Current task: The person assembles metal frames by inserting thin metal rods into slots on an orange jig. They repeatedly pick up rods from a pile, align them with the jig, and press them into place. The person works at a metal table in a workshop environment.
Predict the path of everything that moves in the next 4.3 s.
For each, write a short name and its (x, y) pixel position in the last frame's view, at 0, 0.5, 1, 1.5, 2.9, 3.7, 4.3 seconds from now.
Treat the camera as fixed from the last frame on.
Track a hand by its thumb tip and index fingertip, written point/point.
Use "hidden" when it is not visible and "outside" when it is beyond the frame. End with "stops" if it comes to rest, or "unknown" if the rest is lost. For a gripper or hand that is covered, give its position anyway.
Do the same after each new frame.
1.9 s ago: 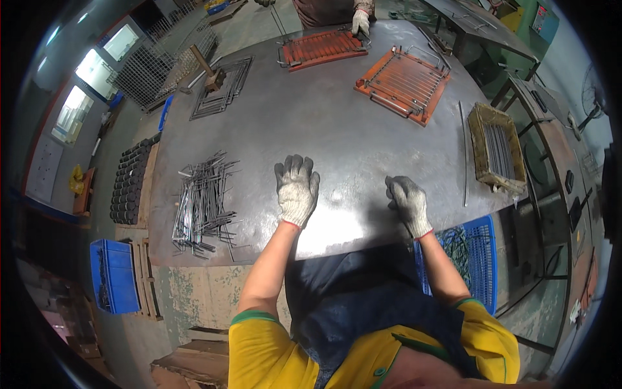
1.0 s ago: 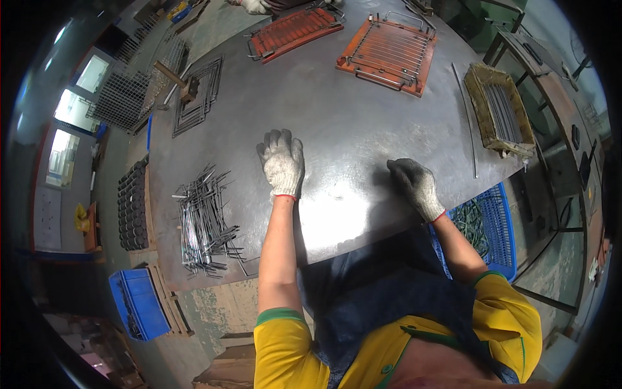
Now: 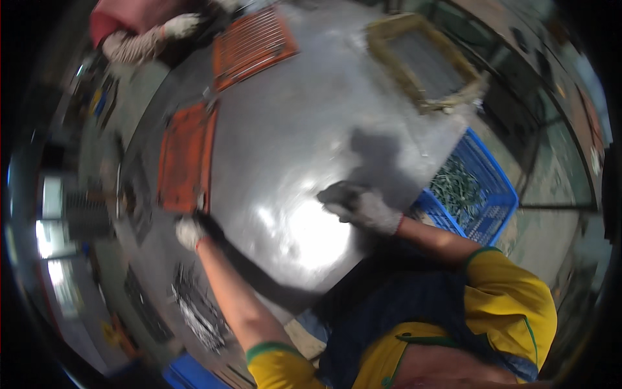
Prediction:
orange jig with wide-handled wire frame: (188, 158) (235, 199) (269, 220) (271, 216) (271, 203) stops
bundle of straight metal rods: hidden hidden (408, 55) (425, 49) (335, 169) (292, 245) (292, 250)
left hand: (199, 216)/(195, 218) (231, 271)/(225, 265) (251, 291)/(230, 287) (240, 288)/(227, 282) (244, 274)/(227, 264) (310, 245)/(302, 224) (305, 254)/(293, 231)
right hand: (328, 210)/(323, 196) (409, 66)/(416, 60) (409, 58)/(409, 56) (415, 44)/(413, 47) (330, 209)/(331, 196) (321, 252)/(314, 249) (317, 251)/(307, 243)

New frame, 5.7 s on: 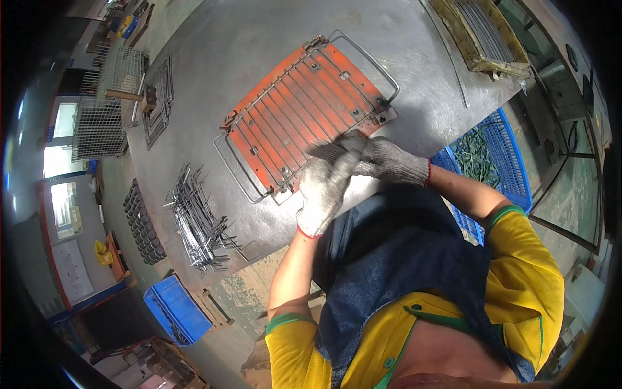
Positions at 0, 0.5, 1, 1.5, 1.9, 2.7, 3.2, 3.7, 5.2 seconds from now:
bundle of straight metal rods: (332, 150) (322, 102) (322, 98) (325, 100) (339, 109) (317, 117) (300, 124) stops
left hand: (354, 155)/(356, 145) (316, 88)/(329, 89) (325, 83)/(317, 105) (328, 85)/(324, 76) (338, 87)/(326, 69) (332, 111)/(323, 86) (303, 134)/(292, 108) (304, 140)/(288, 112) (294, 149)/(271, 125)
right hand: (350, 173)/(342, 160) (339, 148)/(322, 142) (343, 138)/(321, 127) (335, 144)/(321, 128) (370, 165)/(360, 161) (367, 68)/(366, 50) (373, 69)/(370, 57) (373, 63)/(372, 49) (379, 61)/(376, 46)

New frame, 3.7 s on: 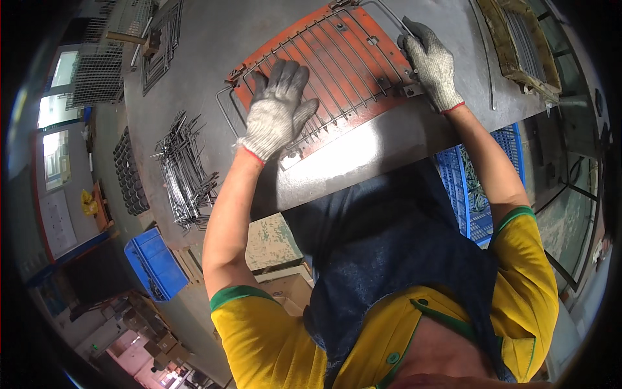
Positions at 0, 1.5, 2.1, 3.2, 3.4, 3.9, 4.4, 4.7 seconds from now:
thin bent metal rod: hidden hidden hidden (153, 173) (182, 164) (345, 74) (375, 71) (376, 70)
left hand: (316, 103)/(304, 69) (303, 110)/(282, 80) (168, 157)/(168, 158) (149, 164)/(148, 170) (146, 148)/(152, 142) (334, 56)/(343, 60) (380, 61)/(364, 47) (379, 63)/(363, 48)
right hand: (407, 39)/(407, 25) (414, 38)/(412, 23) (424, 52)/(420, 37) (424, 52)/(422, 39) (437, 42)/(437, 24) (396, 124)/(385, 117) (402, 97)/(395, 100) (410, 98)/(421, 69)

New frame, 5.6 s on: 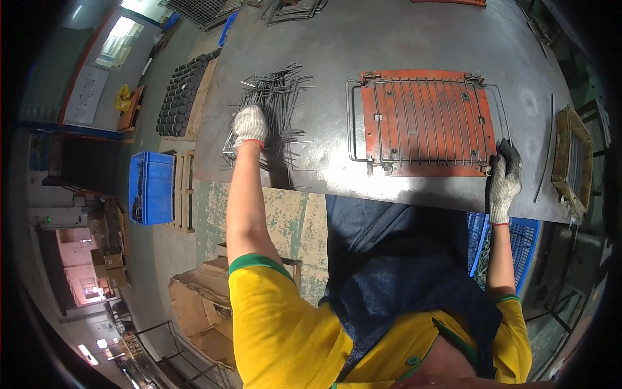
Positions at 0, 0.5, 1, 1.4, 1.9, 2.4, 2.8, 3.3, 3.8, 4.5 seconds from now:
orange jig with wide-handled wire frame: (428, 123) (428, 123) (428, 123) (428, 123) (428, 123) (435, 122) (478, 92) (541, 36) stops
orange jig with narrow-handled wire frame: hidden hidden hidden hidden hidden outside outside (389, 15) (411, 40) (435, 111)
thin bent metal rod: hidden (344, 121) (388, 111) (383, 110) (376, 116) hidden hidden hidden hidden hidden
left hand: (257, 112)/(258, 113) (330, 84)/(338, 85) (392, 112)/(393, 118) (396, 112)/(391, 100) (391, 117)/(389, 102) (350, 131)/(348, 149) (439, 131)/(444, 146) (365, 40)/(379, 41) (373, 67)/(385, 65) (350, 116)/(359, 121)
right hand: (500, 157)/(504, 144) (430, 177)/(434, 148) (386, 176)/(387, 158) (384, 168)/(383, 156) (372, 160)/(377, 151) (463, 192)/(462, 179) (461, 191)/(464, 179) (455, 197)/(461, 182) (473, 184)/(477, 166) (564, 159)/(564, 159)

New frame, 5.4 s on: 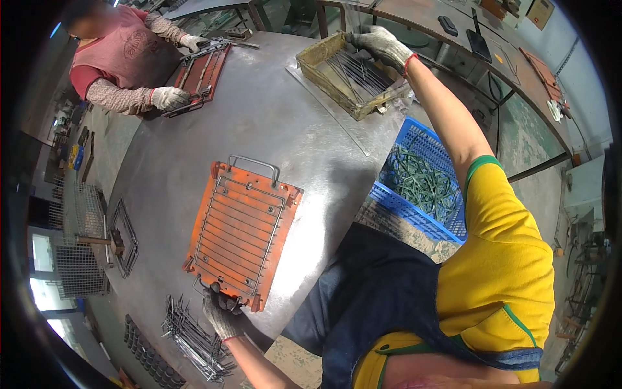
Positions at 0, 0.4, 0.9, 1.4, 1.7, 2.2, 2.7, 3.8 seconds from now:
bundle of straight metal rods: (354, 34) (351, 75) (352, 59) (357, 54) (263, 226) (270, 245) (261, 247) (264, 252)
left hand: (202, 289)/(215, 288) (202, 290)/(215, 287) (198, 288)/(207, 281) (194, 293)/(187, 288) (243, 239)/(241, 221) (276, 252)/(264, 237) (266, 251)/(259, 231) (273, 254)/(266, 237)
right hand: (347, 39)/(351, 45) (345, 81)/(346, 79) (354, 68)/(352, 71) (342, 52)/(337, 56) (284, 229)/(285, 229) (286, 259)/(274, 249) (281, 261)/(274, 254) (278, 260)/(267, 250)

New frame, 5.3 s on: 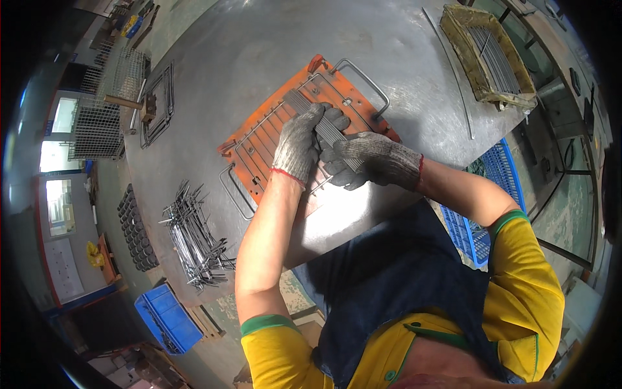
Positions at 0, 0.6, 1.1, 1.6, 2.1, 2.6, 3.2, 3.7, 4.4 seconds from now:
orange jig with narrow-handled wire frame: (306, 136) (306, 136) (306, 136) (306, 143) (308, 145) (308, 145) (305, 143) (302, 144) (297, 145)
bundle of straight metal rods: (322, 126) (328, 122) (343, 133) (316, 152) (301, 156) (300, 158) (301, 154) (293, 151) (293, 151)
single straight metal rod: hidden hidden hidden hidden hidden hidden hidden (272, 145) (331, 76)
left hand: (316, 106)/(329, 106) (331, 112)/(316, 105) (350, 117)/(337, 94) (319, 149)/(308, 123) (289, 172)/(279, 146) (307, 168)/(290, 138) (311, 165)/(290, 135) (276, 101)/(257, 92) (320, 70)/(294, 56)
right hand: (346, 176)/(329, 170) (334, 172)/(322, 159) (377, 82)/(379, 76) (368, 99)/(368, 84) (372, 91)/(372, 83) (376, 90)/(374, 84) (375, 91)/(373, 84) (376, 94)/(373, 88) (352, 102)/(346, 99)

